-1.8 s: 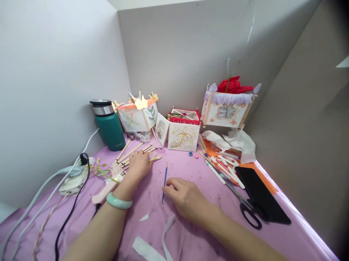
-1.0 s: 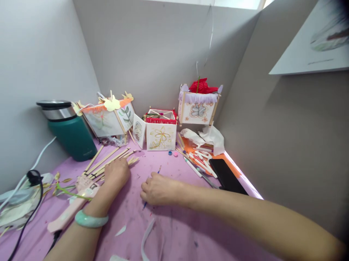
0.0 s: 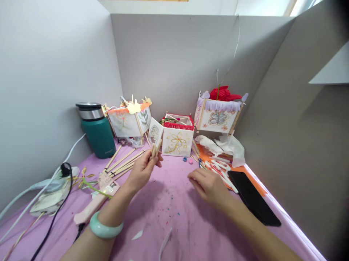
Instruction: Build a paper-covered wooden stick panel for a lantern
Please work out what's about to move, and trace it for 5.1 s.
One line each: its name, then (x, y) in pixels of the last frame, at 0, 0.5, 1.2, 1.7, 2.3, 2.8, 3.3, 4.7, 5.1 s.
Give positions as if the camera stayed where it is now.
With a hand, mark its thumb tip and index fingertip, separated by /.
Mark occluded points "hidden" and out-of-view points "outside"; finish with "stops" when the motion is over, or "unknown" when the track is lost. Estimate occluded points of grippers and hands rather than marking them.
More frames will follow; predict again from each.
bunch of wooden sticks: (156, 149) (160, 154) (107, 187) (96, 190) (137, 161) (140, 151) (173, 171) (174, 183) (168, 181)
single wooden stick: hidden hidden hidden hidden hidden hidden hidden (178, 190) (185, 175)
left hand: (158, 157)/(161, 157) (159, 163)/(162, 164) (101, 197)/(97, 196) (91, 199)/(86, 197) (141, 167)/(138, 161) (138, 158)/(138, 157) (179, 170)/(181, 171) (176, 180)/(185, 180) (175, 171)/(177, 176)
right hand: (193, 178)/(190, 180) (184, 195)/(180, 196) (182, 196)/(179, 200) (182, 197)/(178, 199) (182, 196)/(179, 199) (182, 196)/(180, 199) (186, 190)/(183, 191) (176, 172)/(174, 176) (187, 162)/(185, 169)

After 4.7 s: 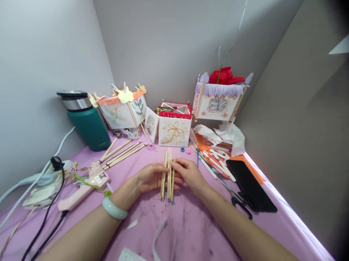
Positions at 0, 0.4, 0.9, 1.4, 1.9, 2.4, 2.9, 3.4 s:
bunch of wooden sticks: (167, 175) (163, 173) (131, 142) (137, 182) (132, 220) (168, 207) (171, 172) (172, 175)
single wooden stick: (173, 181) (180, 166) hidden hidden hidden hidden hidden hidden
white paper strips: (150, 246) (150, 246) (150, 246) outside (155, 247) (239, 208) (285, 220) (285, 220)
white paper sheet: hidden hidden hidden hidden hidden hidden (238, 129) (258, 117)
left hand: (171, 171)/(180, 171) (170, 162)/(173, 167) (136, 148)/(137, 151) (143, 188)/(141, 193) (140, 228)/(138, 229) (182, 212)/(183, 219) (179, 173)/(176, 186) (174, 176)/(178, 180)
right hand: (170, 163)/(169, 167) (182, 153)/(180, 159) (175, 161)/(171, 166) outside (156, 230)/(148, 231) (226, 197)/(217, 188) (224, 140)/(226, 134) (263, 122)/(270, 114)

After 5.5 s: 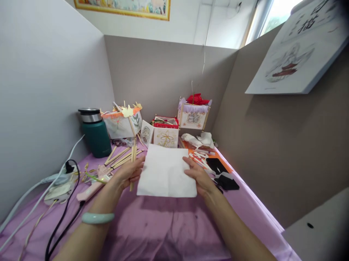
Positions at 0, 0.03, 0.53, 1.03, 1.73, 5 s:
bunch of wooden sticks: (133, 163) (132, 168) (122, 176) (129, 173) (150, 183) (120, 212)
white paper sheet: (167, 172) (170, 175) (159, 176) (147, 196) (162, 193) (166, 207)
left hand: (145, 155)/(143, 161) (146, 157)/(143, 162) (136, 164)/(136, 168) (132, 182)/(131, 179) (150, 189)/(150, 186) (140, 199)/(146, 208)
right hand: (186, 171)/(184, 156) (187, 170)/(185, 156) (152, 163)/(149, 159) (170, 190)/(166, 185) (174, 166)/(173, 166) (209, 249)/(208, 247)

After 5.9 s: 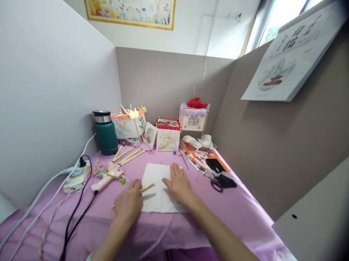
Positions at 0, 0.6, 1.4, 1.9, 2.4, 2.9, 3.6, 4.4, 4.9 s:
bunch of wooden sticks: (139, 193) (144, 210) (158, 179) (152, 176) (145, 166) (149, 165) (159, 182) (153, 178) (149, 201)
left hand: (138, 189)/(142, 183) (143, 201)/(149, 196) (156, 178)/(160, 174) (153, 175)/(155, 172) (148, 168)/(145, 168) (149, 164)/(149, 164) (161, 178)/(161, 178) (154, 176)/(155, 174) (152, 194)/(153, 191)
right hand: (163, 180)/(171, 168) (187, 207)/(187, 208) (172, 182)/(173, 170) (170, 177)/(173, 166) (171, 178)/(174, 167) (171, 173)/(175, 165) (181, 166)/(178, 163) (171, 189)/(174, 174) (170, 205)/(172, 185)

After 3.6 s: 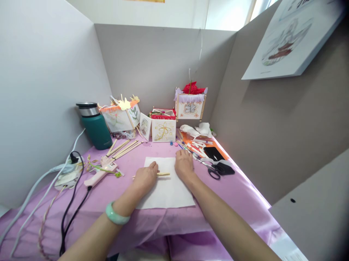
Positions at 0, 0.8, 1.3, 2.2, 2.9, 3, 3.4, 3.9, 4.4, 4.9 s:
bunch of wooden sticks: (154, 175) (149, 171) (144, 194) (152, 246) (149, 235) (133, 206) (140, 166) (147, 155) stops
left hand: (156, 171)/(157, 171) (149, 169)/(151, 168) (147, 188)/(149, 184) (142, 242)/(151, 231) (159, 230)/(163, 243) (150, 199)/(155, 210) (142, 167)/(141, 168) (148, 157)/(146, 156) stops
right hand: (177, 158)/(174, 155) (167, 181)/(170, 166) (165, 198)/(168, 178) (193, 215)/(193, 213) unknown

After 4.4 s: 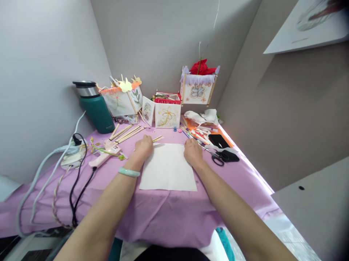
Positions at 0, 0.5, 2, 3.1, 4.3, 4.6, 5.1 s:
bunch of wooden sticks: (152, 141) (153, 140) (164, 140) (158, 141) (153, 152) stops
single wooden stick: hidden hidden hidden (174, 144) (172, 152) (171, 153) (172, 156)
left hand: (150, 142)/(149, 141) (149, 140)/(150, 139) (174, 136)/(172, 138) (170, 136)/(169, 142) (156, 159)/(153, 161) stops
right hand: (189, 145)/(186, 143) (187, 141)/(186, 139) (175, 134)/(172, 136) (174, 133)/(176, 139) (167, 142)/(171, 147) (166, 145)/(170, 149) (167, 147)/(170, 152)

